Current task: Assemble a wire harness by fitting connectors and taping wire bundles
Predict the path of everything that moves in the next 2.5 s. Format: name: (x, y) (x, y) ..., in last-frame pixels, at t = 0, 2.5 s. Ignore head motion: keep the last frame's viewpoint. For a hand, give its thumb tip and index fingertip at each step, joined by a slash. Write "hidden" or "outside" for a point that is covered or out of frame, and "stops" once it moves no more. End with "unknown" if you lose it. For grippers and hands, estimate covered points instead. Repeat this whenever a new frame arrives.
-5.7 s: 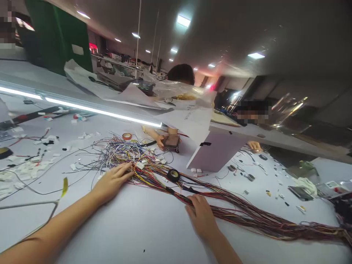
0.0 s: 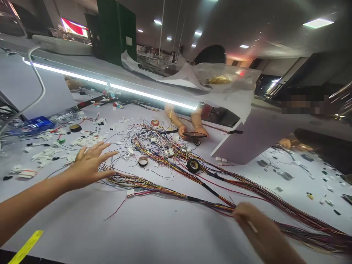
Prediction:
multicolored wire harness: (201, 202) (76, 180)
left hand: (114, 169)/(117, 155) (84, 207)/(92, 206)

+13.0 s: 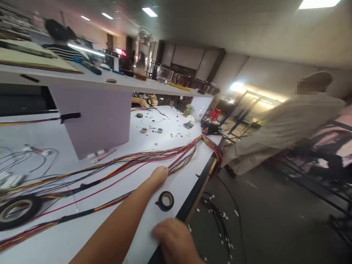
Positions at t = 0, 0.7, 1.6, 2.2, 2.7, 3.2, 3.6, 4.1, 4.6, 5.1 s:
multicolored wire harness: (118, 200) (116, 203) (111, 204) (101, 209) (101, 210) (110, 205) (99, 221) outside outside outside
medium black tape roll: (166, 200) (163, 178) (154, 168) (157, 178) (163, 183) (154, 207) (144, 230) (142, 234) stops
strip of black tape: (76, 216) (76, 216) (76, 216) (76, 216) (76, 216) (76, 216) (76, 216) outside outside outside
left hand: (171, 175)/(169, 171) (152, 181)/(153, 170) (154, 173)/(154, 171) (160, 176)/(154, 175) (158, 166)/(158, 173) (160, 172)/(157, 171) (109, 228)/(103, 239) unknown
right hand: (153, 245)/(148, 235) (168, 171)/(171, 166) (153, 160)/(156, 155) (163, 159)/(164, 161) (167, 168)/(161, 174) (140, 211)/(145, 220) (141, 247)/(122, 245) outside outside outside

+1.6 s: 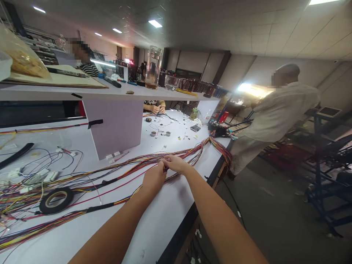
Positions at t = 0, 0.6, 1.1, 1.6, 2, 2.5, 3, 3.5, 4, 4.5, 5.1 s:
multicolored wire harness: (129, 198) (121, 202) (121, 202) (127, 199) (120, 211) outside outside outside outside outside outside
medium black tape roll: (166, 168) (168, 177) (174, 181) (166, 202) (158, 222) (156, 226) stops
strip of black tape: (101, 208) (101, 208) (101, 208) (101, 208) (101, 208) outside outside outside outside outside outside
left hand: (165, 173)/(165, 170) (171, 175)/(165, 174) (169, 166)/(169, 173) (170, 172)/(167, 170) (129, 218)/(123, 227) outside outside outside outside outside outside
right hand: (164, 160)/(167, 156) (173, 159)/(174, 161) (177, 167)/(172, 173) (155, 204)/(160, 211) (156, 237)/(140, 233) outside outside outside outside outside outside

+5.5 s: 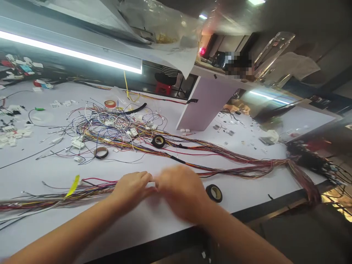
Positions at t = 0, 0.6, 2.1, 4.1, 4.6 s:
multicolored wire harness: (154, 183) (162, 179) (160, 176) (141, 188) (161, 177)
strip of black tape: (154, 187) (149, 191) (117, 229) hidden hidden
left hand: (153, 186)/(150, 185) (154, 175)/(149, 186) (147, 175)/(145, 179) unknown
right hand: (163, 192)/(155, 180) (148, 209)/(140, 205) (105, 254)/(107, 217) (118, 222)/(101, 218) (180, 176)/(182, 179)

